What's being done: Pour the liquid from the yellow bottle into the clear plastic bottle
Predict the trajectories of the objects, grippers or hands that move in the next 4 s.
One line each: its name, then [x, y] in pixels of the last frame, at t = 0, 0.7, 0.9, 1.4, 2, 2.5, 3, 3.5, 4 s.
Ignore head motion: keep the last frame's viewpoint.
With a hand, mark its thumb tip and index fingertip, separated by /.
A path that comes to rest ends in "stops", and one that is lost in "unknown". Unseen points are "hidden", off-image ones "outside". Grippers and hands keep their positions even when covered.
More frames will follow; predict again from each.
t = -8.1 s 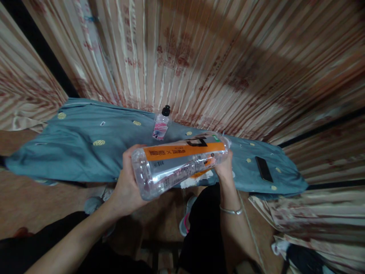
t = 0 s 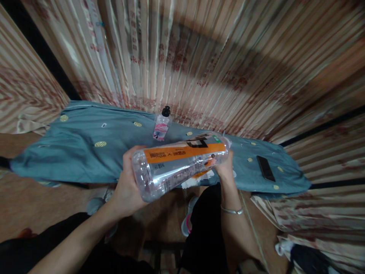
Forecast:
left hand: [168, 187]/[145, 150] [164, 186]/[147, 149] [163, 184]/[146, 148] [163, 180]/[146, 149] stops
right hand: [207, 150]/[207, 143] [208, 152]/[213, 137] [213, 153]/[216, 140] [216, 153]/[217, 143] [211, 152]/[214, 144] [208, 151]/[212, 144] stops

